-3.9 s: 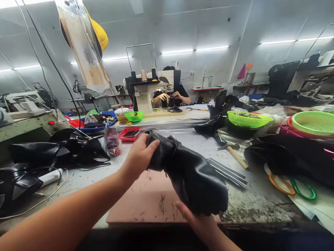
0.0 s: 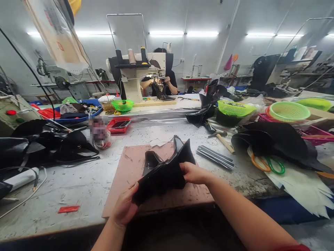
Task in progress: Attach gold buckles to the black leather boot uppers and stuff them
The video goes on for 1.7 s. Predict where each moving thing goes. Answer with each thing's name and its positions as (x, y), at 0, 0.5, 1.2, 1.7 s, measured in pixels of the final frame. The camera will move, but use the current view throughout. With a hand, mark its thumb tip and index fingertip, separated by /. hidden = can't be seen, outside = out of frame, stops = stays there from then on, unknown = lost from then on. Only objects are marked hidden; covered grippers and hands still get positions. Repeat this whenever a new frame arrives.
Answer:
black leather boot upper: (164, 172) (166, 168) (168, 168) (171, 171)
right hand: (176, 181)/(176, 182) (185, 178)/(181, 180) (185, 188)/(193, 185) (183, 192)/(187, 194)

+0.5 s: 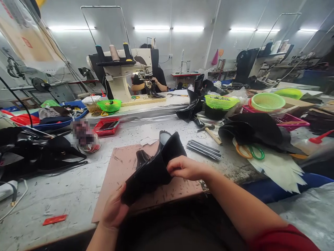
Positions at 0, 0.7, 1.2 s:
left hand: (127, 182)/(130, 174) (131, 184)/(135, 177) (131, 188)/(136, 180)
right hand: (173, 175)/(169, 179) (173, 186)/(180, 182) (170, 190)/(175, 192)

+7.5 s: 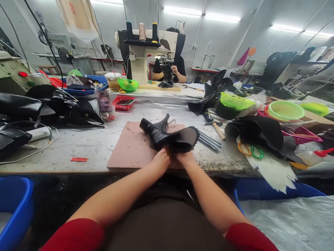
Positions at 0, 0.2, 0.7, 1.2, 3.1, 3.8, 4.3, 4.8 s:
black leather boot upper: (168, 136) (168, 137) (165, 137) (157, 137) (160, 132) (176, 130) (172, 130) (171, 130)
left hand: (166, 157)/(173, 155) (162, 154)/(167, 150) (171, 170)/(166, 155) (163, 171)/(164, 153) unknown
right hand: (172, 147)/(174, 139) (180, 148)/(181, 146) (175, 153)/(177, 150) (174, 154)/(172, 150) (165, 148)/(160, 147) (180, 134)/(180, 134) (175, 141)/(178, 143) (174, 138)/(175, 137)

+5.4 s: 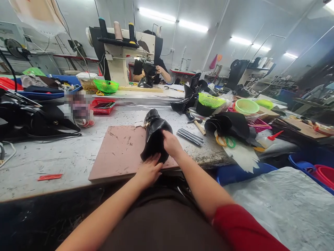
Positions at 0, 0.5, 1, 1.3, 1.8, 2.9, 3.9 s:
black leather boot upper: (156, 135) (163, 128) (160, 127) (159, 129) (152, 132) (144, 143) (145, 139)
left hand: (158, 171)/(162, 165) (171, 150)/(165, 141) unknown
right hand: (167, 135)/(162, 131) (172, 131)/(172, 126) (169, 133)/(168, 132) (169, 139)/(173, 135) (166, 142)/(168, 140) (149, 160)/(147, 157) (150, 155)/(148, 151)

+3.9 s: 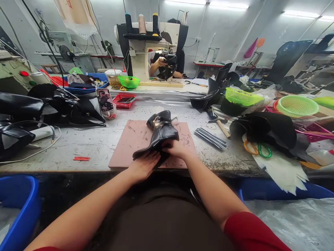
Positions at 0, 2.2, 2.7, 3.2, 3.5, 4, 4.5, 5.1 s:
black leather boot upper: (159, 135) hidden (155, 136) (158, 140) (160, 142) (148, 130) (152, 160) (156, 161)

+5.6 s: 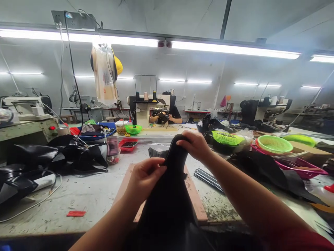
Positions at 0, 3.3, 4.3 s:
black leather boot upper: (167, 195) (138, 182) (153, 177)
left hand: (168, 169)/(166, 162) (98, 187)/(95, 187) (131, 198)/(123, 186)
right hand: (175, 140)/(181, 144) (157, 173)/(155, 171) (178, 178)/(172, 176)

